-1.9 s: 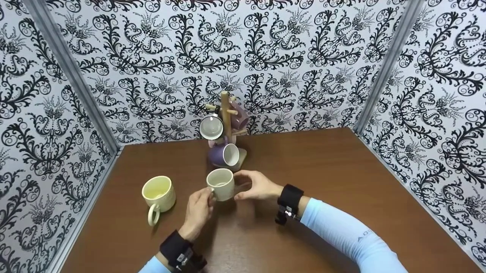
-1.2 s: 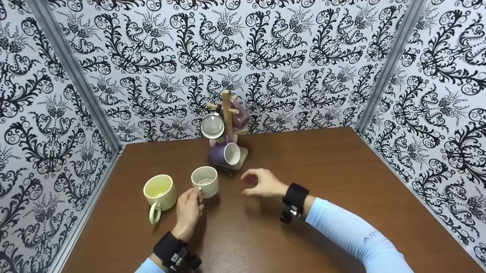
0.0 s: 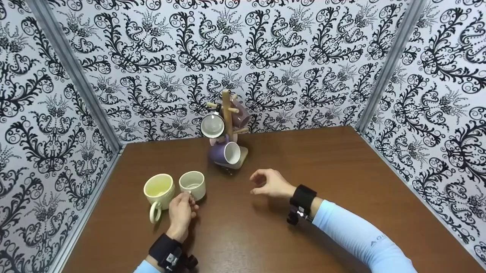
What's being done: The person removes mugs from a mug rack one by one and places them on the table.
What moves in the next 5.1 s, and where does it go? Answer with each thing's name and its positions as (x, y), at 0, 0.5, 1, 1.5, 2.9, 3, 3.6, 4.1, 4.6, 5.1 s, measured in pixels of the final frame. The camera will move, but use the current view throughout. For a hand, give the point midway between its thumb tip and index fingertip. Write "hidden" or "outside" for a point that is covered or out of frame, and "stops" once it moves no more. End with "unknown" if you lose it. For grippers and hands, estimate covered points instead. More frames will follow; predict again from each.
left hand: (192, 200) (196, 201) (196, 204) (203, 162) (211, 108) (210, 109) (210, 110) (214, 110) (214, 108) (221, 114)
right hand: (254, 189) (257, 187) (258, 182) (253, 140) (234, 112) (234, 112) (234, 113) (222, 116) (219, 119) (241, 104)

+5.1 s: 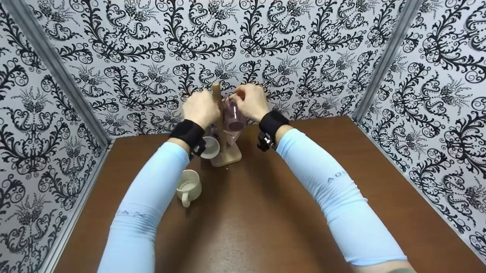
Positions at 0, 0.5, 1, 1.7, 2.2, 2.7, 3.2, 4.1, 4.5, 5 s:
left hand: (215, 107) (215, 107) (214, 110) (215, 109) (211, 112) (218, 160) (231, 191) (230, 214) (230, 216) (234, 217)
right hand: (236, 96) (234, 99) (235, 104) (237, 103) (251, 100) (252, 107) (245, 111) (243, 107) stops

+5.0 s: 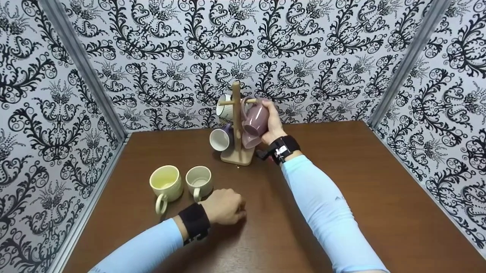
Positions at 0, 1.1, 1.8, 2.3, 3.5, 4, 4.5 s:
large mauve mug: (256, 119) (263, 116) (265, 119) (264, 126) (260, 148) (257, 159) (254, 169)
left hand: (244, 215) (245, 212) (244, 208) (245, 205) (246, 192) (246, 179) (241, 177)
right hand: (260, 106) (267, 103) (267, 107) (265, 114) (259, 139) (254, 153) (251, 164)

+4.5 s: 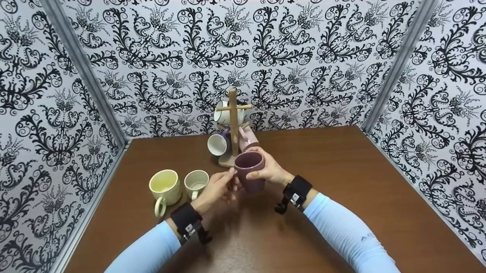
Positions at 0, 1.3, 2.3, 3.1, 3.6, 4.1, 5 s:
large mauve mug: (251, 171) (234, 168) (229, 170) (227, 175) stops
left hand: (237, 179) (228, 186) (230, 191) (230, 194) (233, 194) (229, 196) (222, 170)
right hand: (247, 167) (240, 166) (234, 168) (233, 173) (233, 172) (234, 173) (243, 158)

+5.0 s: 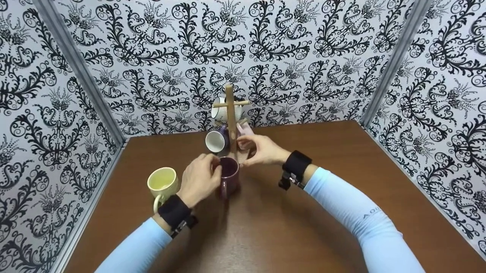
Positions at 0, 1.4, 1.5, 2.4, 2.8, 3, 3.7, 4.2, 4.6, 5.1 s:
white mug with black handle: (221, 111) (221, 111) (221, 111) (228, 108) (229, 109) (215, 108) (219, 108) (230, 106) (239, 104) (242, 111)
left hand: (220, 167) (219, 108) (219, 108) (219, 108) (219, 107) (221, 105) (220, 105) (218, 104) (225, 100) (236, 105)
right hand: (241, 155) (245, 108) (245, 108) (247, 110) (247, 113) (248, 113) (241, 114) (236, 117) (253, 94) (247, 98)

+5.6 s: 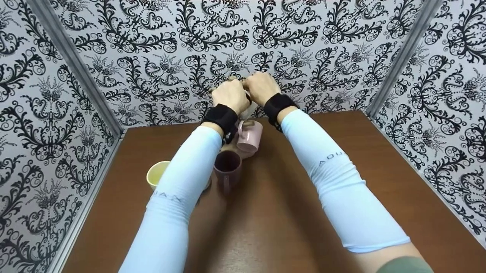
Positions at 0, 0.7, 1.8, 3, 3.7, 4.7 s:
white mug with black handle: (249, 108) (252, 108) (255, 108) (256, 107) (257, 107) (261, 105)
left hand: (240, 93) (240, 97) (235, 94) (235, 179) (234, 186) (242, 208)
right hand: (250, 91) (256, 92) (260, 96) (258, 100) (261, 102) (258, 98)

